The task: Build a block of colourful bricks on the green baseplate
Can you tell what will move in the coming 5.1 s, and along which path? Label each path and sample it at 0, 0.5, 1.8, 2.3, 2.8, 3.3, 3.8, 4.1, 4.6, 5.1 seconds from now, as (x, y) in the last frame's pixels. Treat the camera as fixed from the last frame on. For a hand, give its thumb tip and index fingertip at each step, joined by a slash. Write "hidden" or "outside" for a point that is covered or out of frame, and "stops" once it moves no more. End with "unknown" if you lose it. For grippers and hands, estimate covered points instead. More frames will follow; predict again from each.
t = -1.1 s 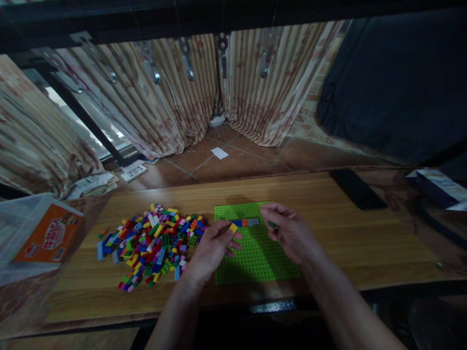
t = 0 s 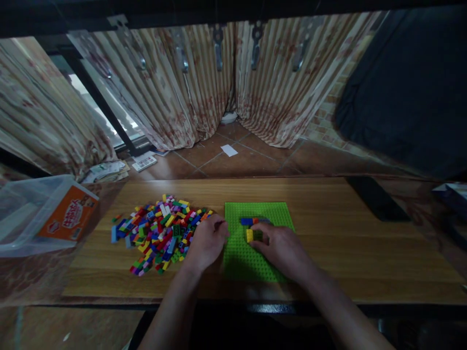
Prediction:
yellow brick: (250, 235) (245, 229) stops
dark green brick: hidden hidden hidden hidden hidden hidden (275, 212) (275, 212) (269, 217) (256, 232)
left hand: (228, 224)/(230, 232) (236, 230)/(240, 232) (238, 230)/(243, 233) (238, 230)/(243, 232) (235, 231)/(241, 233) (237, 227)/(241, 237) (243, 220)/(243, 218) (244, 220)/(243, 219) (244, 221)/(242, 220) (235, 223)/(240, 232)
right hand: (252, 242)/(250, 232) (249, 235)/(248, 224) (251, 229)/(247, 235) (252, 229)/(246, 235) (252, 230)/(246, 235) (256, 218)/(254, 227) (277, 202)/(269, 207) (277, 206)/(271, 205) (268, 221)/(267, 210) (259, 236)/(253, 227)

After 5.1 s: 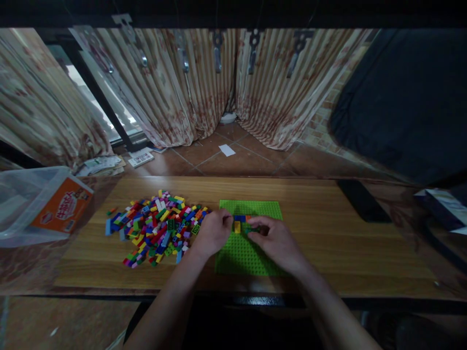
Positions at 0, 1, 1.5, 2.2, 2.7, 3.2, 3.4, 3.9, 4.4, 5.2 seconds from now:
dark green brick: (248, 228) (237, 238) stops
left hand: (228, 220)/(233, 228) (233, 239)/(234, 248) (235, 238)/(234, 248) (235, 239)/(235, 246) (233, 240)/(232, 245) (228, 232)/(227, 241) (225, 222)/(223, 231) (192, 203)/(192, 209) (146, 196)/(148, 202) (120, 215)/(124, 210)
right hand: (250, 233)/(246, 224) (243, 243)/(240, 243) (243, 237)/(239, 242) (243, 239)/(240, 245) (242, 238)/(239, 242) (254, 226)/(255, 232) (240, 237)/(243, 241) (236, 237)/(238, 243) (234, 239)/(238, 246) (172, 239)/(166, 230)

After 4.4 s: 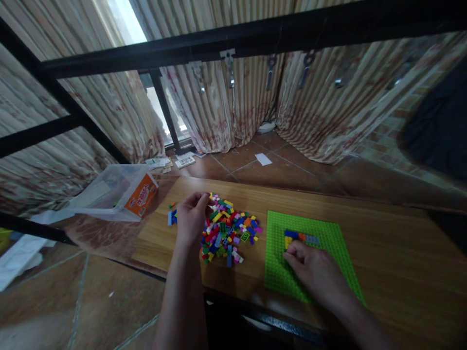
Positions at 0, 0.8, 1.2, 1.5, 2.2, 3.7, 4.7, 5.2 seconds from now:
small orange brick: hidden hidden hidden hidden hidden (216, 214) (226, 218) (219, 220)
light blue brick: hidden hidden (181, 230) hidden hidden (206, 208) hidden hidden
left hand: (211, 196)/(211, 201) (184, 208)/(185, 204) (175, 214)/(177, 209) (177, 215)/(181, 208) (182, 224)/(189, 215) (211, 213)/(210, 206) (228, 207)/(225, 224) (221, 204)/(219, 223)
right hand: (286, 253)/(289, 262) (226, 239)/(220, 229) (221, 234)/(218, 237) (207, 228)/(206, 226) (214, 228)/(213, 230) (221, 213)/(221, 211) (220, 219)/(221, 228) (216, 222)/(217, 227)

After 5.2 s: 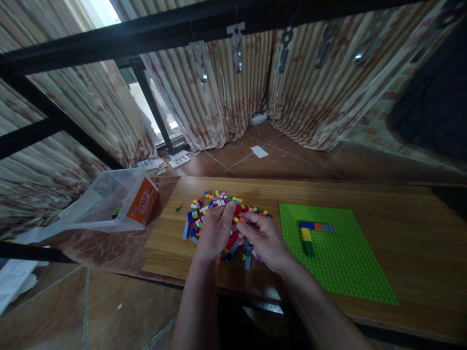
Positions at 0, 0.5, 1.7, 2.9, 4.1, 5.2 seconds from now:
left hand: (237, 203)/(235, 223) (228, 211)/(226, 221) (226, 215)/(226, 221) (202, 214)/(203, 212) (249, 220)/(248, 221) (253, 214)/(248, 231)
right hand: (235, 223)/(235, 227) (237, 221)/(234, 216) (235, 228)/(234, 218) (237, 221)/(232, 218) (245, 210)/(241, 212) (249, 209)/(244, 209)

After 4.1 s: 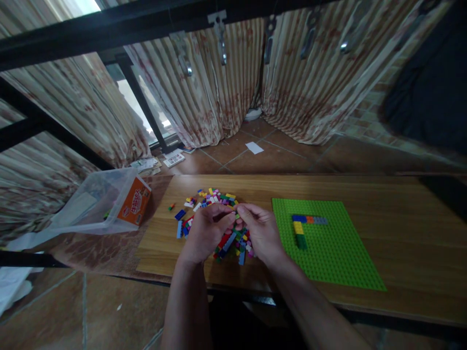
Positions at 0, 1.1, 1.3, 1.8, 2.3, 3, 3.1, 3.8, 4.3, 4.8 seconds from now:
left hand: (241, 216)/(240, 217) (244, 211)/(240, 227) (245, 212)/(241, 228) (246, 213)/(243, 229) (242, 212)/(243, 220) (244, 212)/(243, 221) (240, 211)/(240, 218) (218, 213)/(213, 230) (211, 210)/(212, 224) (226, 212)/(230, 204)
right hand: (237, 207)/(233, 209) (240, 205)/(236, 206) (243, 205)/(238, 206) (245, 206)/(241, 211) (248, 203)/(243, 204) (242, 205)/(244, 213) (245, 204)/(245, 211) (232, 210)/(229, 207) (235, 210)/(229, 208) (226, 221)/(224, 212)

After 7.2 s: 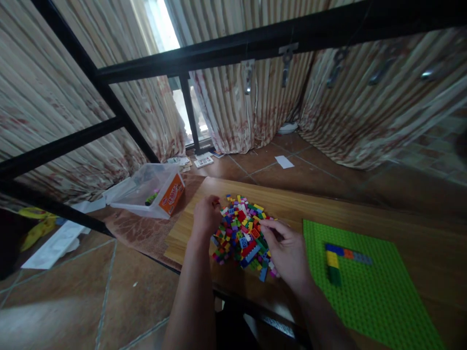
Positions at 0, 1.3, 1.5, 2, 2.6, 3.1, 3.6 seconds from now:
small pink brick: hidden hidden (265, 221) (264, 225) (264, 221) (261, 222) (259, 233)
left hand: (219, 206)/(221, 200) (270, 225)/(271, 220) (269, 220)/(267, 212) (260, 214)/(261, 219) (268, 217)/(260, 224) (253, 217)/(251, 225) (247, 215)/(246, 228)
right hand: (264, 227)/(257, 224) (271, 218)/(265, 223) (269, 220)/(265, 217) (270, 222)/(263, 217) (268, 226)/(260, 222) (261, 226)/(258, 221) (260, 231)/(255, 227)

